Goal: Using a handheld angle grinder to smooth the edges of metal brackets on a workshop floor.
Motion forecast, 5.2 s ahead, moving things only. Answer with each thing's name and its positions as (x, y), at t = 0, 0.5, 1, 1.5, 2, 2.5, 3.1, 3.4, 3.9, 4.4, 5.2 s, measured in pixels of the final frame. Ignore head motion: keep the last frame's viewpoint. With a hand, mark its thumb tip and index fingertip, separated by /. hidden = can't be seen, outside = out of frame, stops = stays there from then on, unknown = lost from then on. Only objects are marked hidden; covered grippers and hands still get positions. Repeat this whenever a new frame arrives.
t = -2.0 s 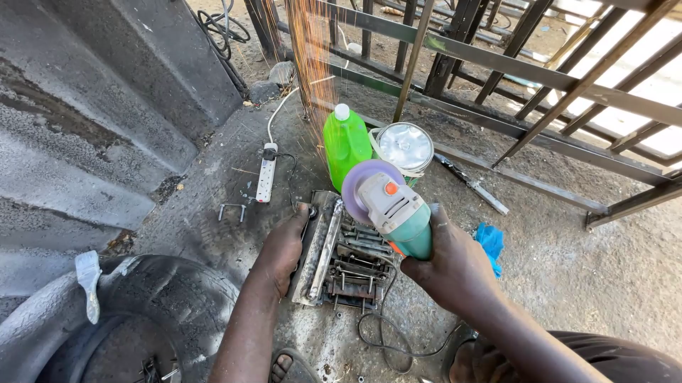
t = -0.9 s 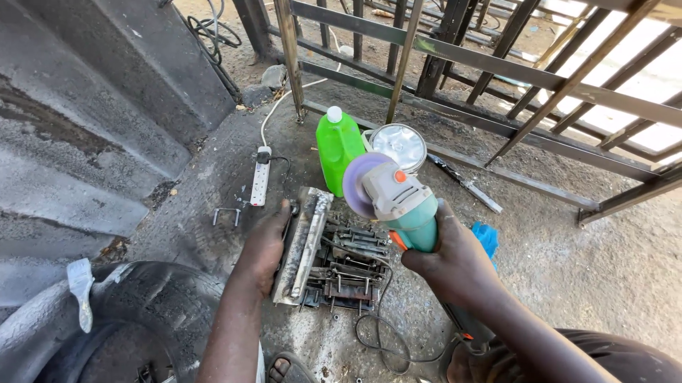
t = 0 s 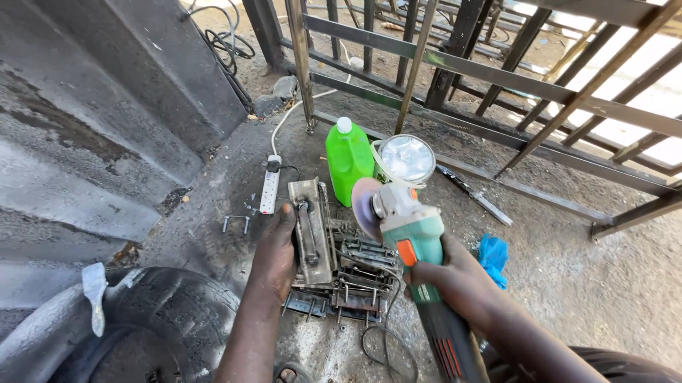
teal angle grinder: (418, 247) (379, 284) (381, 266) (375, 271) (372, 266) (374, 270) (376, 255) (377, 248) (370, 259) (374, 259) (407, 243)
long steel bracket with handle: (311, 234) (305, 229) (314, 236) (306, 240) (305, 240) (305, 242) (302, 247) (306, 251) (298, 244) (301, 246) (298, 241)
left hand: (288, 203)/(287, 203) (277, 207)/(295, 202) (294, 217)/(310, 217) (288, 221)/(301, 224) (287, 221)/(297, 235) (287, 221)/(301, 229) (290, 224)/(302, 227) (293, 227)/(304, 237) (284, 221)/(298, 216) (287, 223)/(301, 222) (273, 210)/(293, 214)
right hand: (409, 276)/(406, 244) (391, 305)/(366, 311) (385, 298)/(377, 286) (382, 300)/(367, 287) (378, 296)/(364, 280) (378, 301)/(364, 283) (381, 288)/(364, 272) (379, 279)/(365, 256) (375, 285)/(357, 272) (378, 289)/(361, 269) (400, 274)/(391, 230)

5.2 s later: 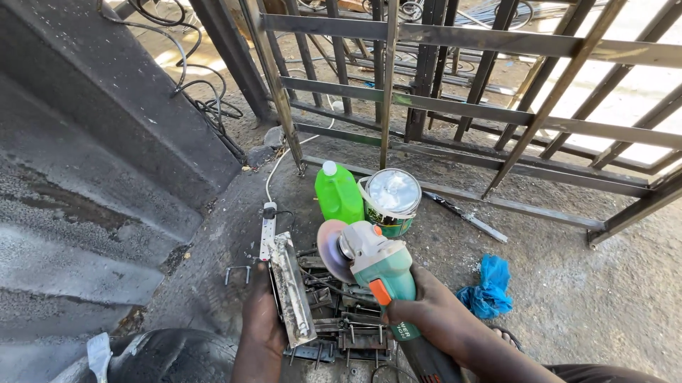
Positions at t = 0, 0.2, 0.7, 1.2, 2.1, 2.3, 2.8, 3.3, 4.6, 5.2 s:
teal angle grinder: (389, 282) (386, 285) (383, 280) (370, 313) (396, 271) (395, 268) (392, 268) (389, 269) (382, 310) (372, 329)
long steel bracket with handle: (291, 289) (296, 293) (314, 294) (278, 285) (315, 283) (332, 297) (332, 315) (340, 323) (307, 284) (295, 284)
left hand: (263, 263)/(285, 264) (268, 260)/(289, 260) (290, 258)/(309, 265) (251, 257)/(269, 259) (251, 265)/(310, 257) (281, 263)/(330, 259) (295, 265)/(310, 261) (312, 266)/(326, 264) (268, 260)/(279, 252) (292, 257)/(297, 278)
right hand: (384, 314)/(375, 270) (383, 320)/(373, 276) (388, 320)/(399, 288) (381, 351)/(385, 296) (401, 310)/(419, 258) (399, 306)/(413, 271) (396, 304)/(410, 270) (396, 308)/(407, 271) (395, 347)/(402, 305) (397, 366)/(390, 317)

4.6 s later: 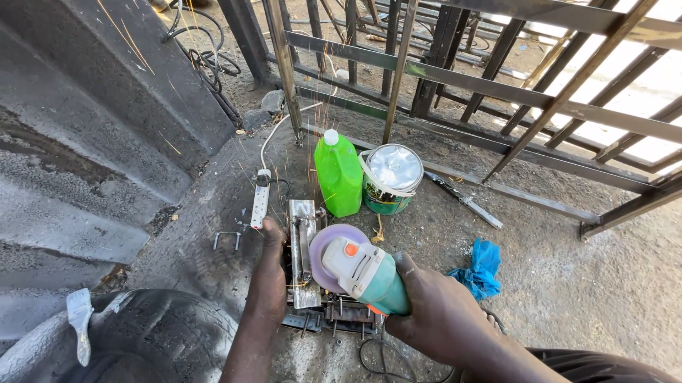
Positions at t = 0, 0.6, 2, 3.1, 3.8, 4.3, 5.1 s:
teal angle grinder: (379, 285) (368, 304) (387, 269) (375, 287) (376, 289) (376, 286) (373, 293)
long steel bracket with handle: (304, 253) (290, 253) (248, 232) (268, 240) stops
left hand: (265, 225)/(274, 219) (289, 225)/(292, 247) (227, 221)/(231, 234) (258, 223)/(233, 240) (263, 225)/(232, 239) (257, 222)/(228, 238) (257, 224)/(251, 253)
right hand: (391, 323)/(400, 282) (392, 343)/(387, 293) (398, 316)/(410, 279) (384, 327)/(396, 289) (386, 330)/(396, 294) (383, 326)/(394, 291) (379, 339)/(388, 295)

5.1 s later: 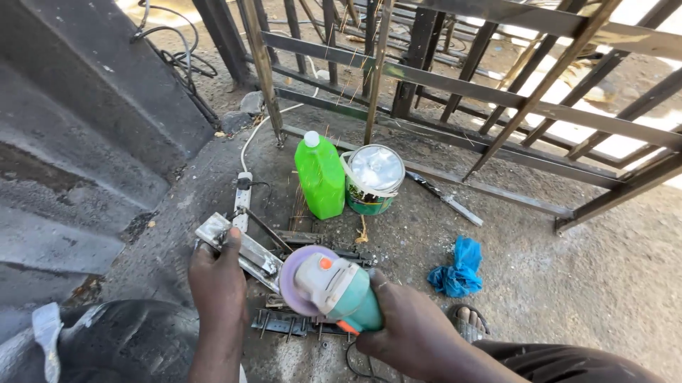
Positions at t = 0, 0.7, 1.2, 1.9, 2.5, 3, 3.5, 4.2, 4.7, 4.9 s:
teal angle grinder: (353, 298) (376, 253) (380, 242) (383, 237) (380, 239) (373, 243) (376, 238) (380, 238) (370, 251) (375, 245)
long steel bracket with handle: (245, 251) (262, 260) (305, 273) (311, 269) (306, 266) (310, 275) (306, 273) (300, 266) stops
left hand: (233, 231)/(226, 261) (265, 257)/(257, 238) (302, 269)/(305, 275) (307, 260)/(295, 252) (314, 272)/(303, 252) (321, 273)/(292, 243) (322, 275)/(284, 248) (301, 254)/(305, 248) (261, 246)/(279, 239) (267, 245)/(278, 238)
right hand: (360, 344)/(369, 299) (375, 296)/(384, 255) (376, 285)/(388, 252) (381, 276)/(392, 247) (376, 278)/(385, 245) (374, 281)/(391, 253) (375, 278)/(391, 250) (377, 276)/(397, 232) (372, 289)/(389, 247) (375, 282)/(395, 251)

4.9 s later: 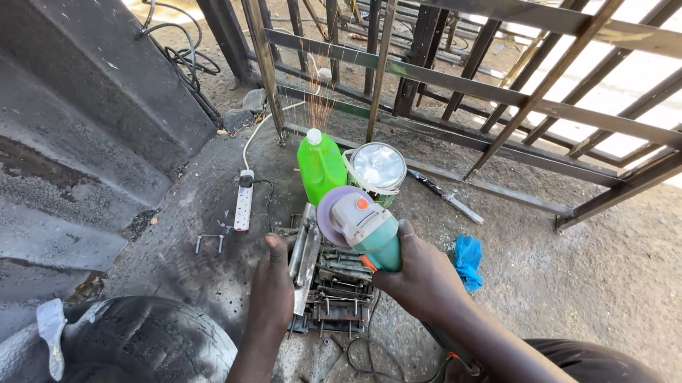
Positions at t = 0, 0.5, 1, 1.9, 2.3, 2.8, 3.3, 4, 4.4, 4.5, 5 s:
teal angle grinder: (377, 242) (380, 239) (384, 231) (387, 229) (399, 235) (371, 257) (352, 265) (375, 252) (376, 264) (386, 243) (380, 249)
long steel bracket with handle: (305, 259) (306, 260) (315, 270) (291, 254) (287, 237) (292, 255) (287, 280) (290, 271) (288, 274) (291, 265) (296, 261)
left hand: (272, 240)/(281, 235) (271, 239)/(284, 236) (285, 243)/(300, 247) (251, 235)/(271, 231) (273, 241)/(276, 230) (271, 235)/(290, 237) (275, 243)/(293, 244) (277, 233)/(300, 247) (273, 236)/(296, 249) (273, 233)/(296, 252) (276, 232)/(287, 234)
right hand: (377, 278)/(396, 248) (382, 277)/(399, 248) (385, 268)/(400, 243) (380, 264)/(396, 235) (383, 262)/(388, 236) (367, 298)/(368, 247) (356, 308)/(347, 261) (377, 293)/(372, 259) (380, 301)/(368, 265) (381, 271)/(376, 243) (371, 285)/(374, 244)

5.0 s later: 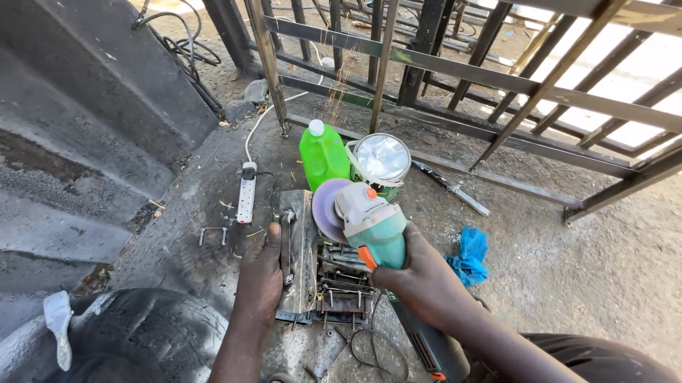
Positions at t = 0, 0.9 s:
right hand: (374, 277)/(378, 236) (384, 286)/(381, 259)

